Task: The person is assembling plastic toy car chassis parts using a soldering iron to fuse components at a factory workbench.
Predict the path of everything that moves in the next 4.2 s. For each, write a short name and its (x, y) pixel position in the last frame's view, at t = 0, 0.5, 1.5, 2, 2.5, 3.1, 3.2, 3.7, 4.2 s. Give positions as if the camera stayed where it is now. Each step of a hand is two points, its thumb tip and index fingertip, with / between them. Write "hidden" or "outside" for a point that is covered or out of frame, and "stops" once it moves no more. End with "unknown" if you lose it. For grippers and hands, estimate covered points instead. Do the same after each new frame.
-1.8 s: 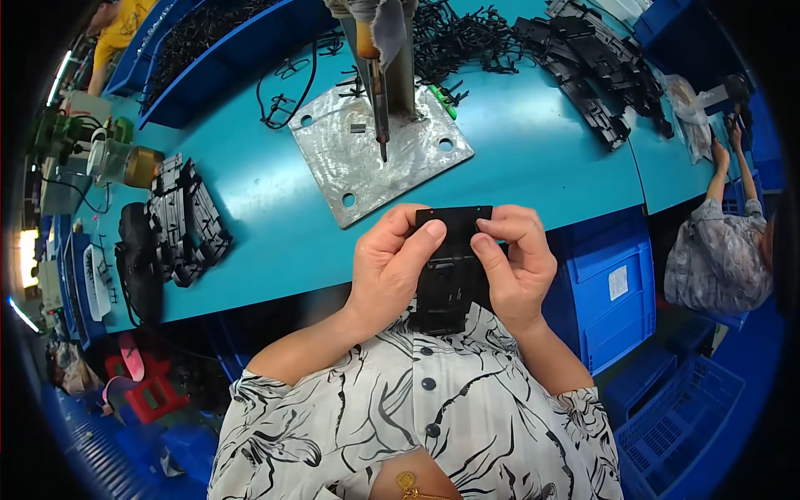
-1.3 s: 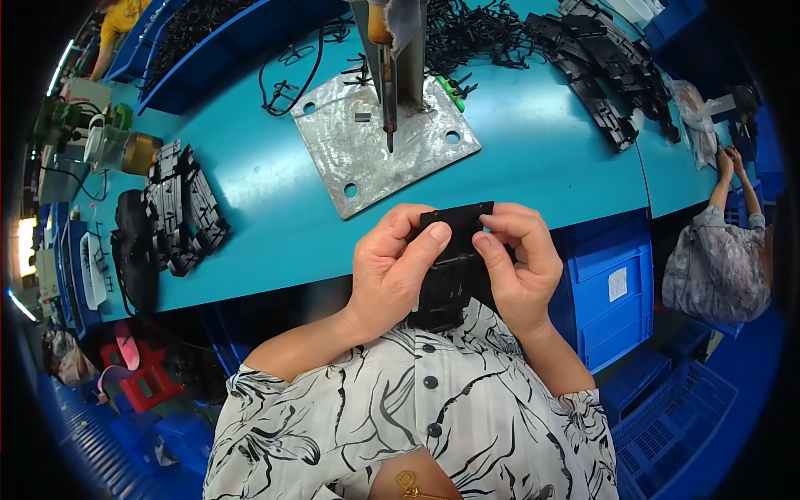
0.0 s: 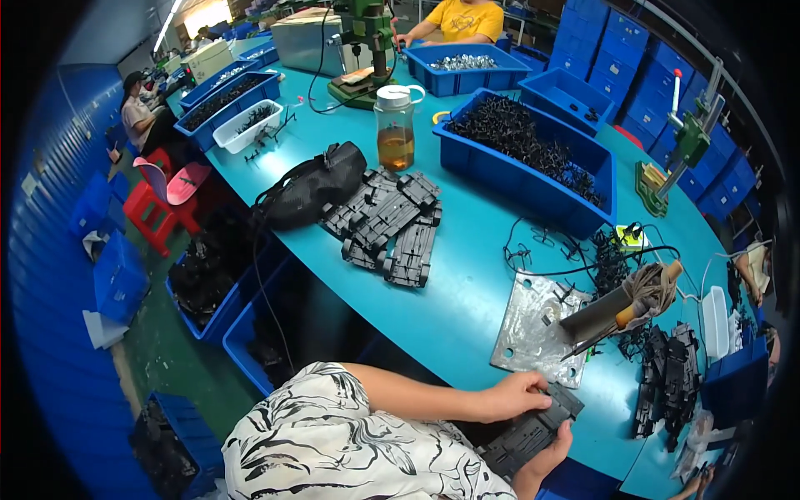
black plastic toy car chassis: (531, 431) (515, 407) (512, 396) (512, 395) (510, 394) stops
left hand: (548, 399)/(550, 391) (531, 364)/(532, 367) (548, 348)/(546, 357) (547, 346)/(545, 356) (548, 345)/(545, 355) (549, 343)/(546, 354) stops
right hand: (569, 424)/(555, 403) (547, 396)/(550, 383) (554, 395)/(556, 383) stops

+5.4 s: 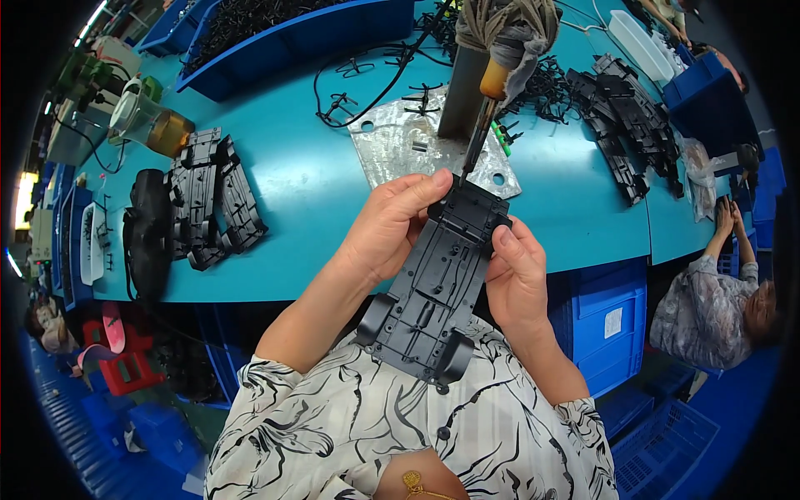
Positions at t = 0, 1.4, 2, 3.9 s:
black plastic toy car chassis: (440, 275) (412, 264) stops
left hand: (443, 171)/(447, 195) (401, 173)/(415, 185) (400, 175)/(418, 186) (400, 176)/(424, 186)
right hand: (503, 228)/(485, 212) (457, 221)/(458, 200) (454, 220)/(456, 198) (449, 223)/(456, 199)

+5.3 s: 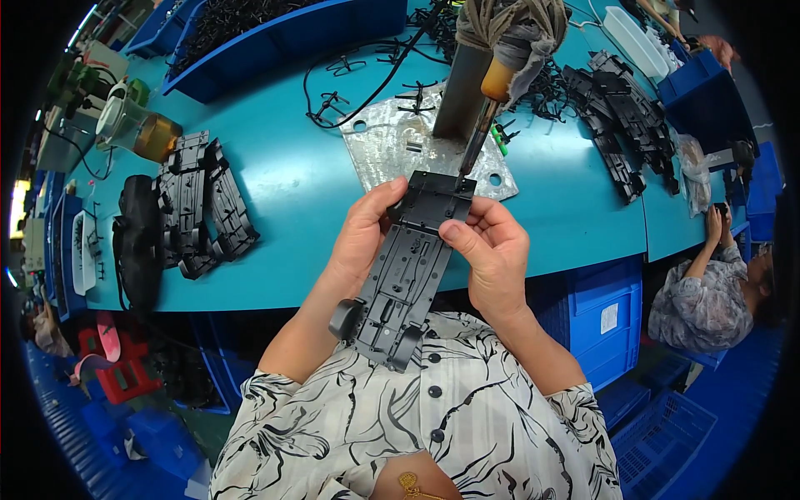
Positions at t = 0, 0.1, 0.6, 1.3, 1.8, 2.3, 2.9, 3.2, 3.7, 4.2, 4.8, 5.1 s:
black plastic toy car chassis: (408, 269) (408, 269) (408, 270) (412, 277) (375, 292) (377, 316) (375, 321) (372, 321) (372, 330) (376, 309) (190, 205) (185, 205)
left hand: (395, 179)/(420, 188) (395, 179)/(420, 188) (396, 180)/(422, 188) (395, 196)/(409, 199) (352, 217)/(354, 224) (368, 247)/(362, 256) (366, 254)/(353, 268) (363, 255)/(349, 267) (363, 261)/(355, 270) (375, 267)/(385, 263) (172, 169)/(175, 163) (168, 179)/(168, 176)
right hand: (446, 227)/(455, 203) (445, 227)/(454, 203) (445, 224)/(453, 201) (452, 234)/(450, 212) (400, 234)/(402, 247) (404, 265)/(410, 279) (401, 273)/(405, 281) (399, 275)/(404, 282) (397, 275)/(401, 277) (430, 257)/(417, 268) (425, 264)/(414, 264) (450, 253)/(433, 251)

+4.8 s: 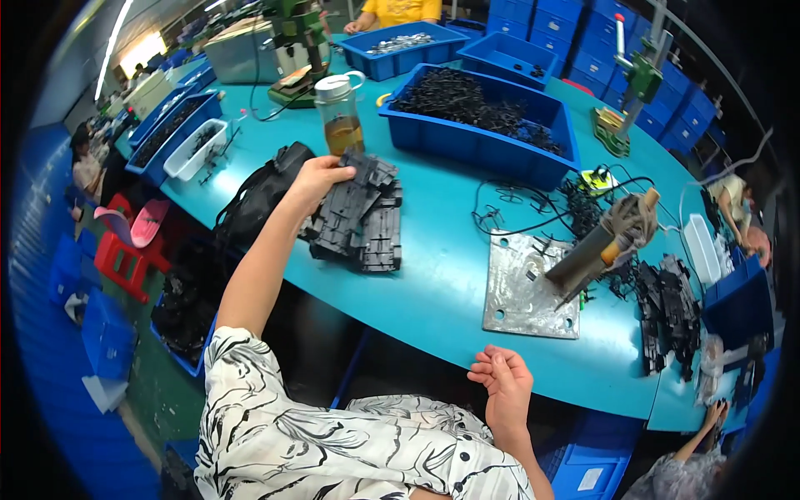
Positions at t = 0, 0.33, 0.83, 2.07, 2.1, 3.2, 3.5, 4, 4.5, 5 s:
black plastic toy car chassis: (651, 334) (651, 334) (649, 335) (549, 388) (547, 385) (539, 384) (530, 377) (558, 371) (575, 369) (562, 381)
small black plastic axle piece: hidden hidden hidden hidden hidden (606, 364) (593, 359) (602, 373) (555, 401) (533, 405)
left hand: (351, 171)/(351, 168) (330, 173)/(329, 171) (342, 169)/(338, 160) (515, 396)/(521, 385) (514, 394)/(520, 383) (510, 382)/(513, 380) (500, 382)/(503, 375) (540, 376)/(536, 368) (549, 381)/(548, 379) (537, 390)/(538, 387)
right hand: (501, 352)/(491, 350) (521, 352)/(509, 348) (638, 359)/(649, 352) (629, 311)/(639, 306) (630, 306)/(640, 302) (619, 365)/(624, 361) (596, 366)/(599, 360) (607, 383)/(615, 378) (561, 409)/(575, 401) (540, 415)/(552, 406)

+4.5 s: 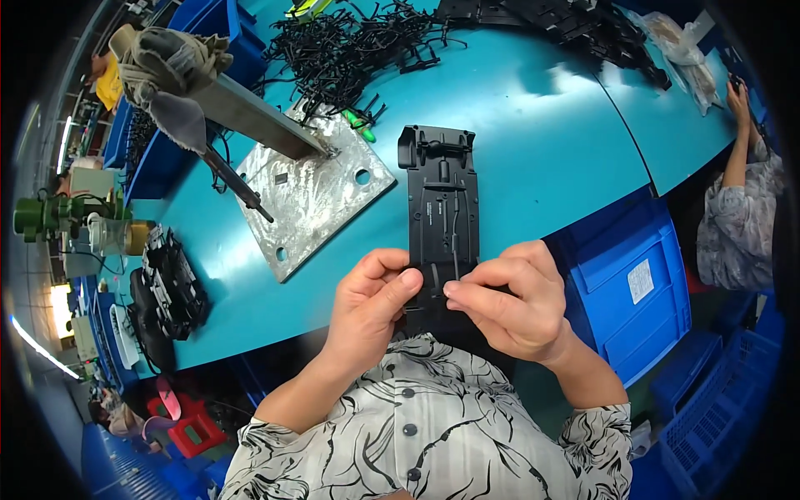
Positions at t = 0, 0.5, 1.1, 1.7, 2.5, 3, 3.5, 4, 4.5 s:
black plastic toy car chassis: (444, 225) (426, 263) (427, 282) (428, 286) (443, 306) (434, 294) (430, 290) (417, 291) (404, 288)
small black plastic axle piece: (442, 296) (418, 318) (429, 343) (427, 354) hidden hidden hidden hidden hidden
left hand: (413, 275)/(416, 267) (398, 303)/(404, 294) (403, 323)/(396, 317) (401, 347)/(392, 337) (409, 355)/(404, 347) (407, 353)/(400, 343) (403, 352)/(399, 336) (396, 356)/(393, 337) (397, 356)/(383, 336)
right hand: (464, 299)/(458, 290) (438, 326)/(427, 318) (440, 354)/(436, 350) (442, 346)/(443, 349) (433, 351)/(429, 331) (440, 337)/(440, 313) (429, 347)/(434, 336) (423, 343)/(424, 348) (429, 351)/(422, 350)

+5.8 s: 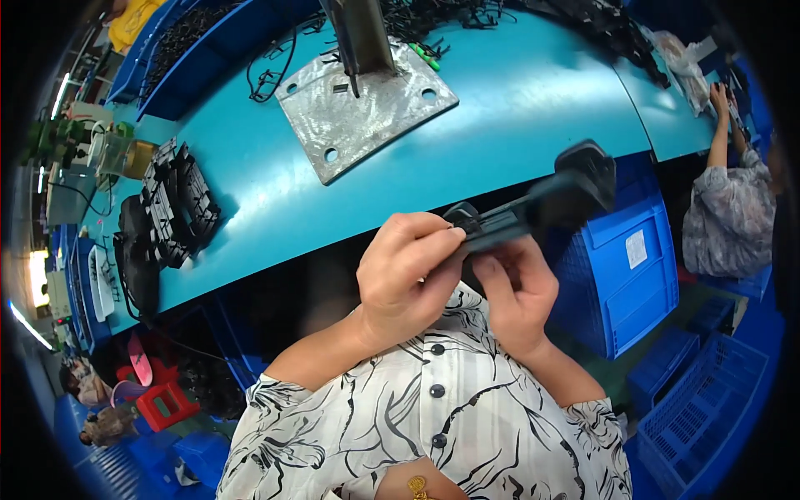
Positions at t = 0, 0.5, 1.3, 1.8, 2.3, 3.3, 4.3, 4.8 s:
black plastic toy car chassis: (519, 215) (499, 216) (434, 166) (409, 116) (404, 105) stops
left hand: (455, 252)/(458, 234) (425, 215)/(417, 190) (365, 169)/(377, 173) (339, 118)/(353, 126) (335, 103)/(349, 113) stops
right hand: (476, 260)/(483, 248) (491, 235)/(477, 243) (436, 178)/(417, 174) (407, 121)/(390, 123) (404, 111)/(386, 111) (399, 108)/(381, 114) (395, 112)/(379, 118) (404, 108)/(388, 117)

